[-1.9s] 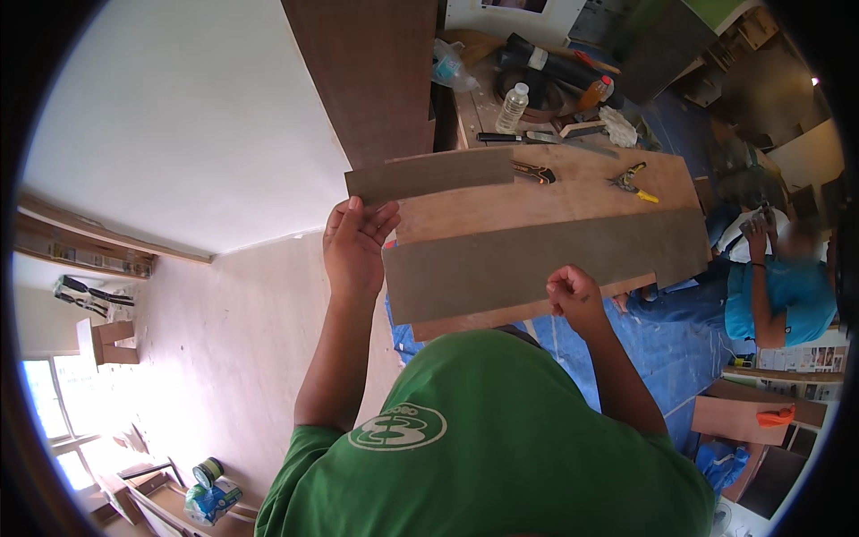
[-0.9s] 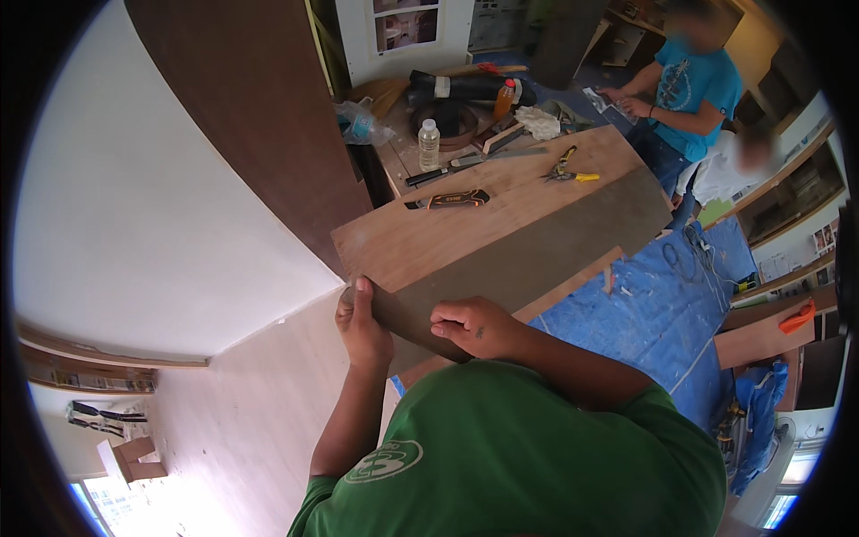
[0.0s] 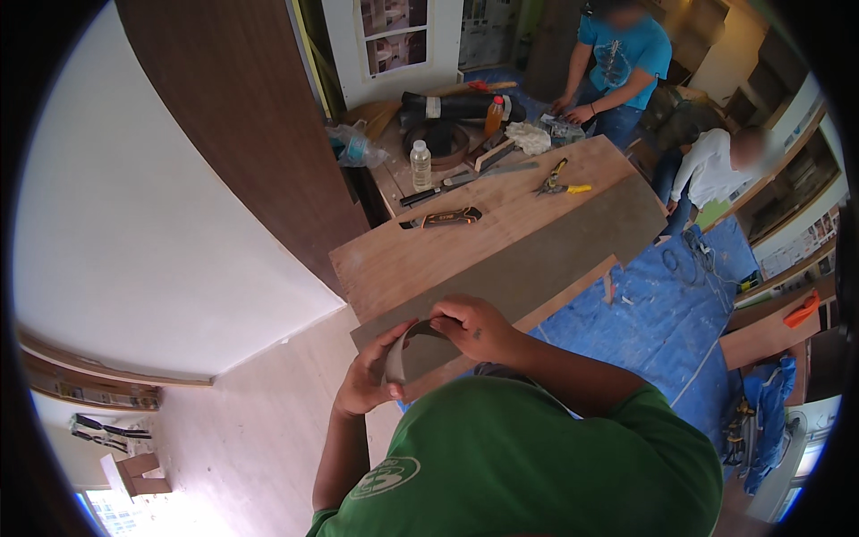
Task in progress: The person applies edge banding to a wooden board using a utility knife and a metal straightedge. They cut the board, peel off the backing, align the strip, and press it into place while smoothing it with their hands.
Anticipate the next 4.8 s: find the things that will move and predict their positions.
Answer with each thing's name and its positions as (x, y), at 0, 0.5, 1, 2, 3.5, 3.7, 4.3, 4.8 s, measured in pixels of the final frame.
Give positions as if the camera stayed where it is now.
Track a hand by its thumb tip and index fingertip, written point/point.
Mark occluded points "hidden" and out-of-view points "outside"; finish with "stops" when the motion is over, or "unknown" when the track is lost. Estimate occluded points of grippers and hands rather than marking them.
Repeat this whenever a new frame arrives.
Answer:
short gray-brown laminate strip: (413, 333) (394, 340) (403, 340) (401, 334) (433, 313) (408, 315) (388, 351) (334, 368)
left hand: (403, 391)/(405, 325) (403, 363)/(391, 336) (323, 334)/(349, 331) (351, 324)/(373, 322) (378, 338)/(391, 347) (358, 336)/(376, 344) (368, 356)/(366, 340) (347, 368)/(334, 350)
right hand: (435, 325)/(435, 321) (427, 345)/(432, 339) (460, 349)/(481, 347) (436, 321)/(433, 338) (474, 273)/(459, 279) (463, 274)/(450, 290) (407, 337)/(394, 343) (465, 303)/(466, 295)

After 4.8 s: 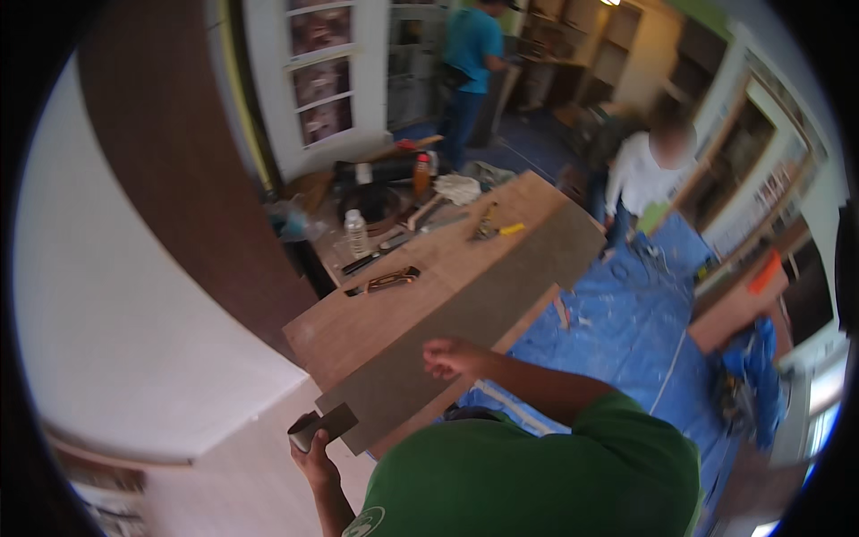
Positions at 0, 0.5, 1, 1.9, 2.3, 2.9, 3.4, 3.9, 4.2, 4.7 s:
short gray-brown laminate strip: (317, 426) (376, 368) (444, 346) (502, 320) (511, 320) (537, 280) (562, 269) (576, 271) stops
left hand: (330, 425)/(315, 409) (372, 376)/(367, 350) (451, 348)/(428, 332) (514, 321)/(484, 312) (525, 317)/(493, 313) (546, 287)/(530, 269) (570, 274)/(551, 261) (576, 270)/(560, 273) (575, 265)/(562, 274) (573, 267)/(567, 276)
right hand: (434, 356)/(435, 349) (643, 251)/(653, 245) (533, 325)/(534, 327) (572, 306)/(558, 318) (599, 236)/(593, 230) (603, 265)/(603, 262) (587, 281)/(579, 293) (596, 277)/(584, 287) (594, 270)/(581, 280) (590, 272)/(581, 282)

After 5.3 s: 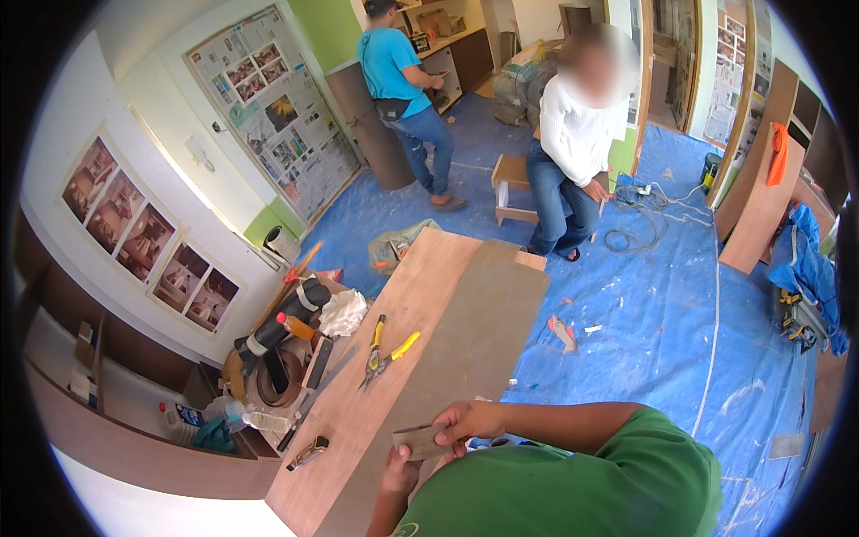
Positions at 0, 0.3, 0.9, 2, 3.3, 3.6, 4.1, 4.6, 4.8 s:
short gray-brown laminate strip: (417, 440) (416, 438) (414, 440) (427, 446) (428, 455) (429, 455) (430, 443) (425, 425) (432, 416)
left hand: (403, 448)/(421, 427) (403, 445)/(411, 426) (415, 444)/(400, 429) (414, 446)/(381, 427) (408, 454)/(400, 432) (411, 453)/(403, 435) (406, 439)/(388, 423) (350, 457)/(362, 450) (400, 478)/(408, 479)
right hand: (436, 438)/(437, 446) (435, 443)/(440, 445) (436, 440)/(436, 434) (457, 457)/(449, 444) (453, 449)/(446, 446) (454, 447)/(447, 444) (454, 442)/(455, 438) (462, 427)/(470, 421) (469, 421)/(479, 417)

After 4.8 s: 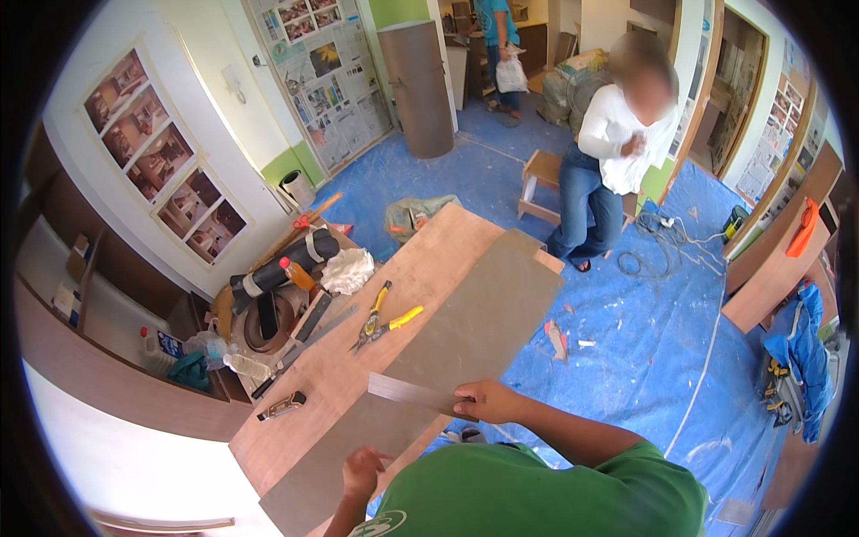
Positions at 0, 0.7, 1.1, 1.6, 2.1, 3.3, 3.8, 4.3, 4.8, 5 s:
short gray-brown laminate strip: (419, 396) (411, 395) (404, 395) (418, 403) (414, 412) (353, 394) (358, 396) (355, 402) (367, 407) (362, 403)
left hand: (371, 453)/(378, 454) outside outside (403, 415)/(403, 381) (382, 430)/(383, 406) (379, 418)/(372, 419) (379, 424)/(373, 422) (374, 429)/(369, 428) (385, 432)/(380, 428) (377, 419)/(382, 423)
right hand: (455, 409)/(466, 407) (448, 406)/(460, 405) (451, 411)/(455, 411) (446, 402)/(440, 406) (437, 401)/(445, 409) (545, 384)/(543, 389) (512, 419)/(516, 411) (536, 428)/(534, 431) (540, 429)/(543, 430) (561, 422)/(566, 428)

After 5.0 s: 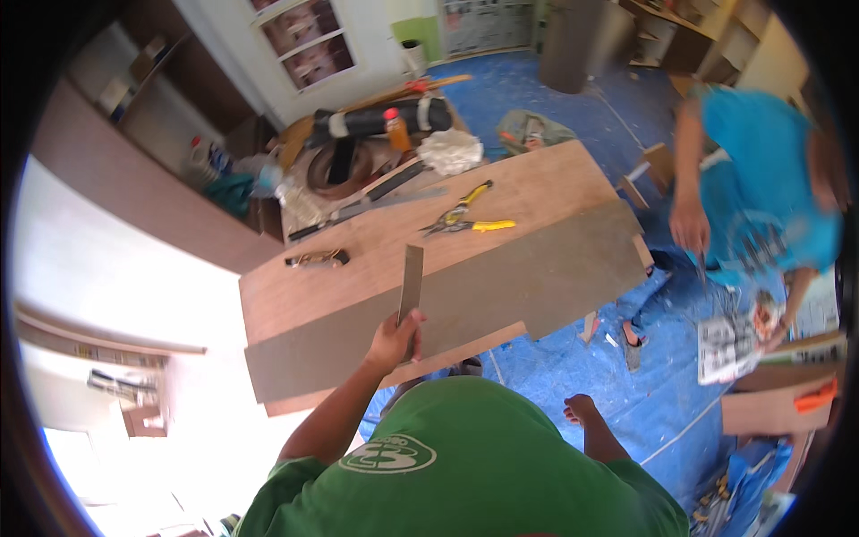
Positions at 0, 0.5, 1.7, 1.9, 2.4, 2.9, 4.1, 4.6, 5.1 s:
short gray-brown laminate strip: (411, 293) (376, 284) (372, 242) (376, 242) (422, 292) (404, 323) (432, 353) (405, 290) (377, 372)
left hand: (420, 317)/(420, 323) (372, 282)/(397, 288) (366, 247)/(370, 248) (373, 248)/(376, 249) (423, 310)/(425, 315) (400, 318)/(410, 326) (413, 370)/(419, 377) (329, 491)/(362, 482) outside
right hand: (562, 400)/(563, 408) (558, 381)/(560, 386) (552, 395)/(553, 408) (553, 393)/(553, 406) (558, 385)/(561, 390) (572, 370)/(573, 373) (457, 352)/(458, 359) (457, 345)/(453, 352) (420, 400)/(421, 403)

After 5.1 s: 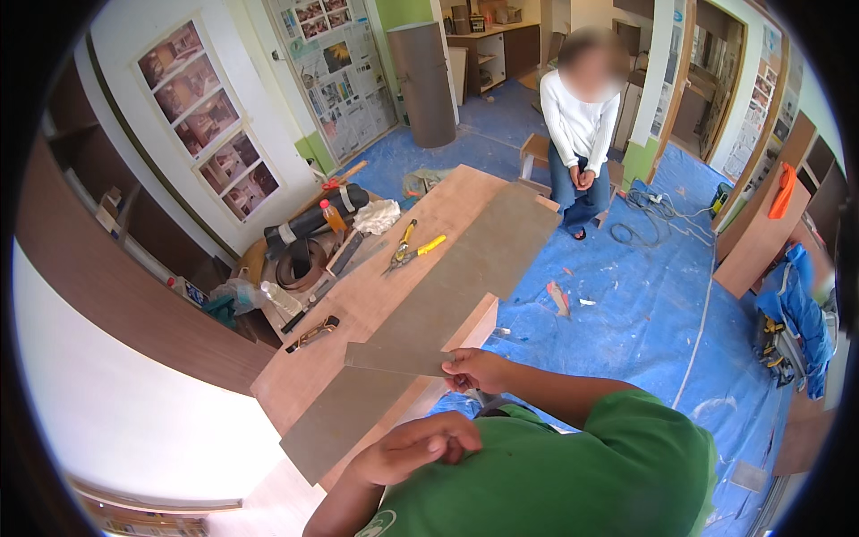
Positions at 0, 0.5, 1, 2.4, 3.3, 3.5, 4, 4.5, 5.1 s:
short gray-brown laminate strip: (400, 360) (388, 375) (377, 349) (402, 346) (378, 271) (390, 285) (356, 266) (343, 271) (377, 317)
left hand: (449, 440)/(468, 453) (446, 444)/(462, 446) (410, 457)/(411, 439) (443, 426)/(432, 415) (428, 498)/(433, 499) (415, 481)/(415, 483) (530, 506)/(532, 509) (411, 460)/(425, 460) (339, 344)/(354, 358)
right hand: (444, 364)/(447, 371) (432, 377)/(435, 383) (424, 337)/(429, 344) (418, 323)/(427, 322) (419, 255)/(423, 260) (421, 270)/(426, 273) (385, 246)/(390, 252) (378, 243)/(382, 247) (408, 284)/(414, 291)

